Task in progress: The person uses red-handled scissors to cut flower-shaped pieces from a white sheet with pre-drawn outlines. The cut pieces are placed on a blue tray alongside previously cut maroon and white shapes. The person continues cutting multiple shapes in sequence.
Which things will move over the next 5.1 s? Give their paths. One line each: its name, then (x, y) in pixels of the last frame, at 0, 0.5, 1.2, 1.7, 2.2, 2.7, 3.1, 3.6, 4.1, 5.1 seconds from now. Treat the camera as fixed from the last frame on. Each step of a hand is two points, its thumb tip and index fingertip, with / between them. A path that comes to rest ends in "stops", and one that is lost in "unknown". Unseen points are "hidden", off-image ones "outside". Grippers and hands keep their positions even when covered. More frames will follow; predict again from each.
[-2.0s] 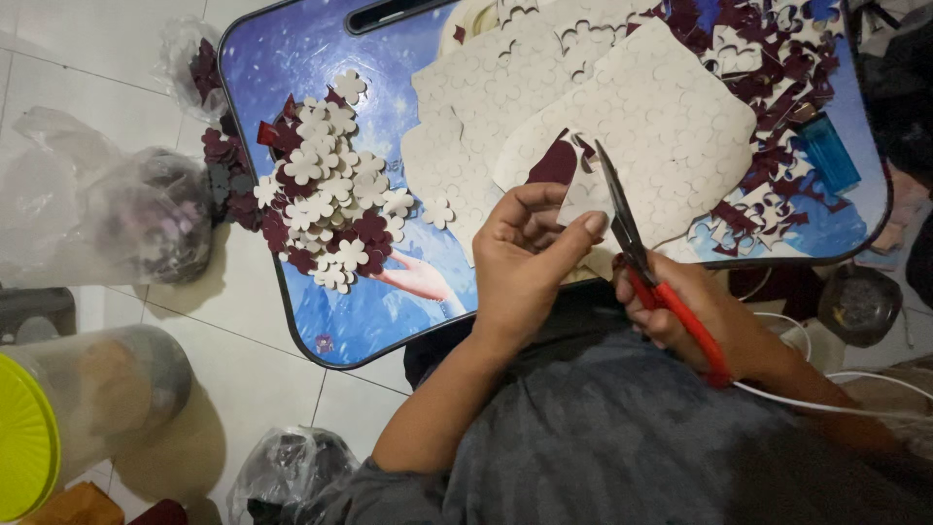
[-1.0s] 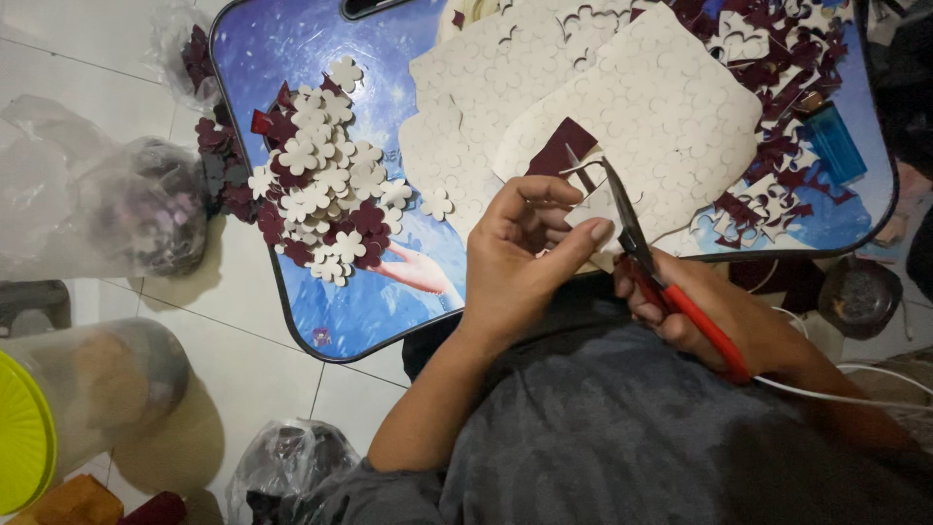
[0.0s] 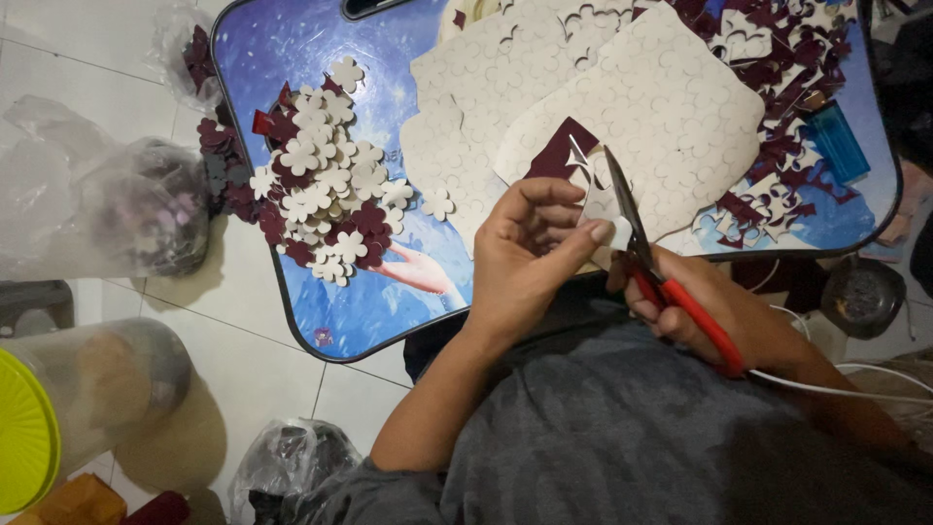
small white piece with flower outline: (604, 217) (615, 219) (617, 227) (618, 228) (602, 223) (595, 223) (588, 225) (576, 220) (591, 202) (588, 210)
left hand: (596, 231)/(578, 205) (622, 236)/(605, 232) (616, 230)/(603, 203) (616, 231)/(600, 197) (603, 233)/(589, 176) (594, 235)/(568, 150) (583, 229)/(519, 124) (560, 208)/(493, 121) (593, 221)/(534, 133) (586, 224)/(539, 142)
right hand: (661, 313)/(618, 288) (668, 314)/(617, 287) (671, 317)/(613, 273) (685, 317)/(619, 291) (678, 314)/(627, 301) (674, 318)/(633, 307) (674, 321)/(641, 312) (664, 323)/(649, 319) (655, 307)/(622, 290) (672, 315)/(642, 305)

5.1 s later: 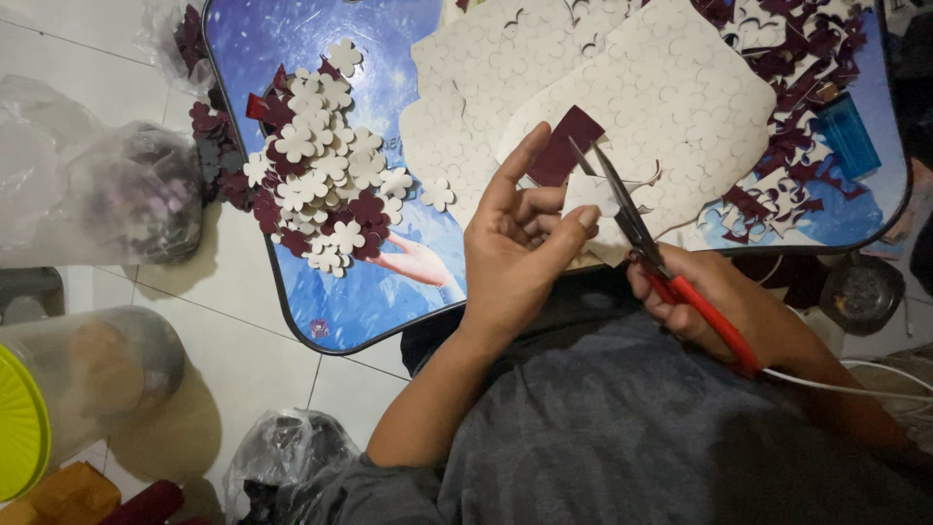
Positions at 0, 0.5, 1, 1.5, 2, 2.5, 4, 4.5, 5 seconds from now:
small white piece with flower outline: (590, 203) (582, 206) (573, 204) (601, 210) (622, 217) (617, 214) (590, 227) (575, 218) (590, 215)
left hand: (588, 217)/(541, 132) (570, 206)/(523, 127) (561, 203)/(517, 127) (591, 213)/(550, 135) (625, 234)/(608, 201) (619, 228)/(607, 199) (583, 228)/(571, 186) (561, 205)/(538, 159) (599, 229)/(568, 167)
right hand: (674, 311)/(642, 300) (672, 317)/(644, 306) (668, 319)/(656, 312) (669, 321)/(629, 295) (691, 310)/(615, 272) (669, 313)/(627, 290) (676, 317)/(639, 303) (665, 317)/(646, 310) (664, 322)/(619, 277)

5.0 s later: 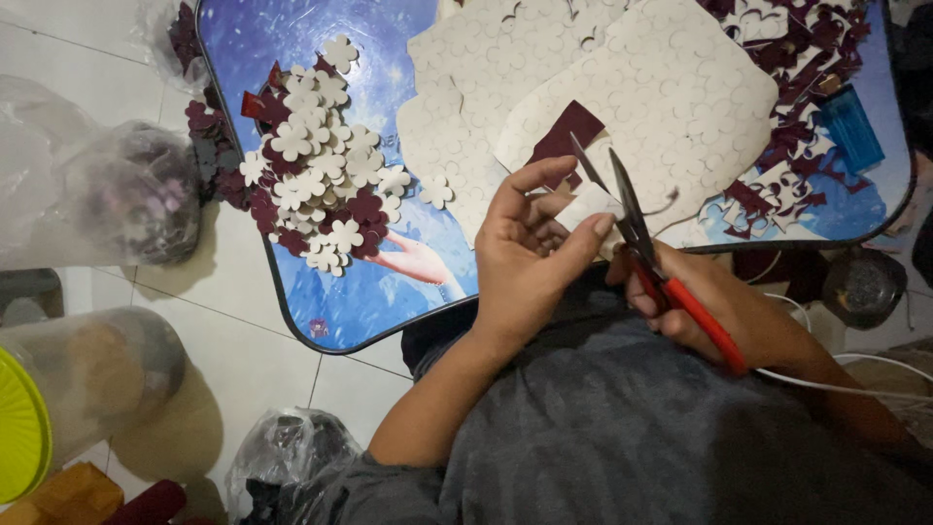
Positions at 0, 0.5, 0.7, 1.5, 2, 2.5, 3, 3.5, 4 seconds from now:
small white piece with flower outline: (590, 211) (592, 216) (588, 215) (580, 200) (593, 212) (587, 216) (583, 217) (598, 218) (626, 215)
left hand: (599, 225)/(568, 163) (602, 229)/(571, 161) (598, 225)/(562, 155) (584, 216)/(533, 142) (598, 229)/(557, 149) (582, 226)/(542, 146) (571, 217)/(536, 146) (595, 223)/(557, 165) (624, 236)/(607, 199)
right hand: (666, 318)/(620, 274) (672, 313)/(624, 284) (673, 317)/(632, 292) (665, 316)/(637, 298) (679, 323)/(631, 290) (675, 327)/(651, 310) (665, 334)/(655, 310) (680, 323)/(636, 296) (690, 315)/(642, 296)

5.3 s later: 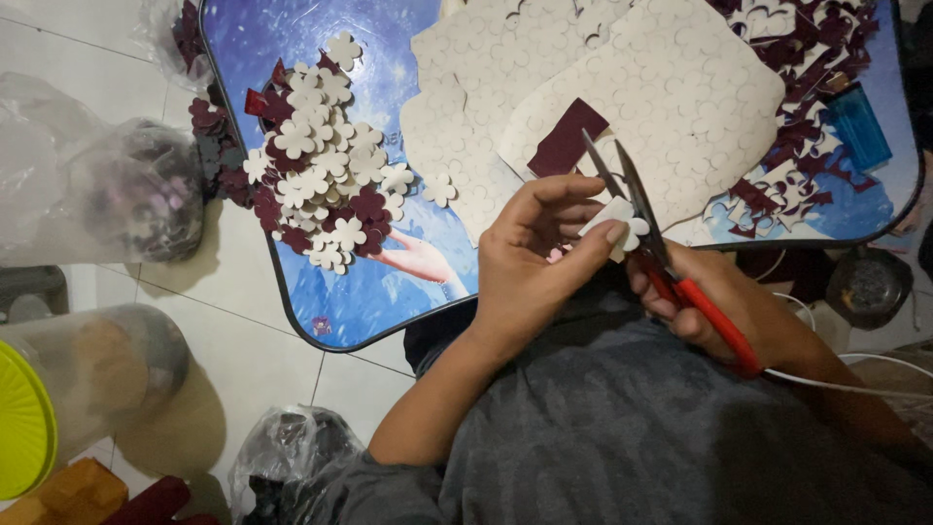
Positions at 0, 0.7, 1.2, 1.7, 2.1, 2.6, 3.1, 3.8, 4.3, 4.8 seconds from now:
small white piece with flower outline: (615, 226) (592, 226) (582, 218) (598, 220) (597, 220) (586, 217) (585, 204) (600, 218) (595, 216) (624, 212)
left hand: (613, 230)/(597, 184) (584, 227)/(563, 178) (564, 211)/(537, 163) (599, 226)/(565, 166) (598, 232)/(561, 159) (576, 217)/(533, 147) (583, 217)/(535, 149) (594, 232)/(549, 145) (581, 215)/(540, 141) (626, 232)/(607, 206)
right hand: (687, 316)/(639, 289) (686, 325)/(660, 312) (668, 326)/(664, 314) (659, 324)/(628, 278) (685, 329)/(637, 296) (669, 328)/(653, 312) (661, 321)/(647, 302) (681, 332)/(651, 308) (665, 333)/(652, 303) (685, 317)/(619, 275)

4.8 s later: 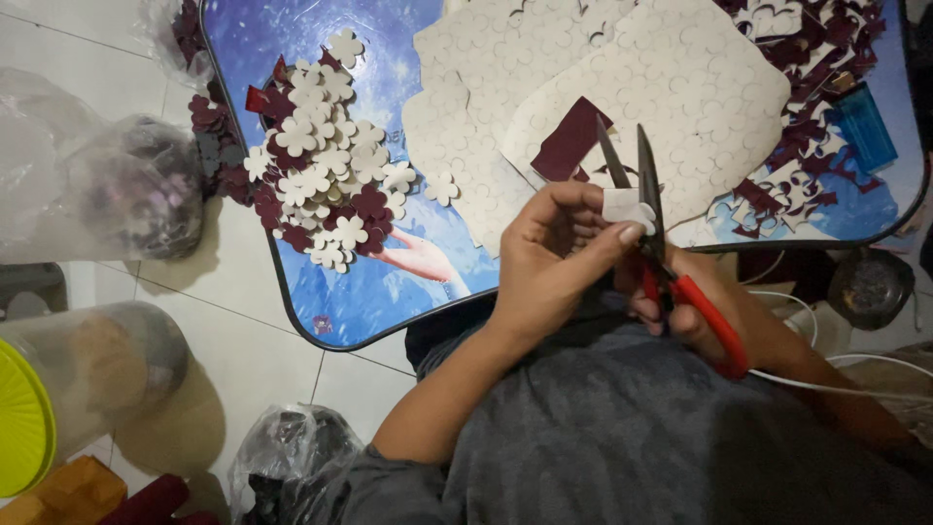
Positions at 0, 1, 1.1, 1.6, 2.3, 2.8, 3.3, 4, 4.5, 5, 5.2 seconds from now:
small white piece with flower outline: (627, 211) (630, 215) (634, 223) (631, 225) (611, 223) (599, 218) (600, 201) (612, 223) (597, 213) (606, 218) (609, 222)
left hand: (628, 231)/(609, 205) (621, 221)/(608, 191) (628, 232)/(617, 199) (622, 235)/(608, 188) (598, 222)/(580, 177) (579, 215)/(560, 174) (596, 211)/(562, 158) (606, 229)/(571, 158) (584, 213)/(546, 146) (606, 223)/(565, 151) (611, 231)/(573, 156)
right hand: (688, 317)/(620, 275) (679, 313)/(625, 271) (692, 320)/(620, 251) (691, 316)/(632, 278) (680, 316)/(642, 296) (686, 318)/(654, 308) (672, 317)/(640, 289) (690, 318)/(639, 285) (687, 323)/(654, 301) (678, 322)/(634, 286) (685, 323)/(629, 273)

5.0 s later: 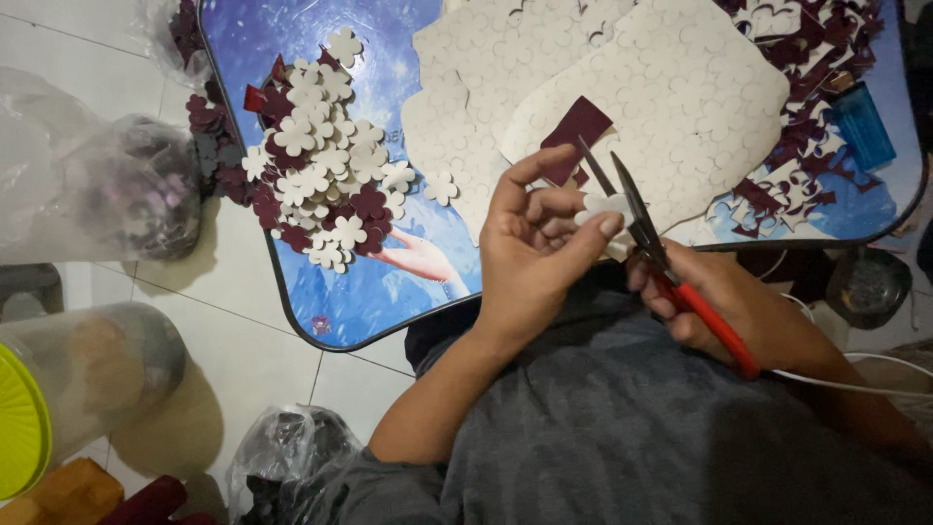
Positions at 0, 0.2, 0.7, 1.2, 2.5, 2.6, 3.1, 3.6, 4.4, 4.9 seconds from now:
small white piece with flower outline: (606, 217) (609, 221) (596, 216) (587, 219) (627, 211) (626, 209) (631, 224) (622, 227) (600, 226) (593, 224)
left hand: (607, 223)/(565, 150) (611, 231)/(573, 155) (595, 222)/(543, 141) (573, 216)/(525, 141) (626, 229)/(611, 227) (625, 227)/(611, 219) (624, 230)/(616, 203) (617, 232)/(607, 205) (584, 217)/(570, 181) (574, 214)/(564, 179)
right hand: (678, 322)/(634, 286) (686, 322)/(629, 273) (685, 334)/(651, 306) (678, 339)/(660, 318) (676, 312)/(633, 288) (677, 314)/(638, 292) (683, 316)/(611, 256) (681, 316)/(635, 289) (672, 322)/(648, 303) (672, 319)/(660, 312)

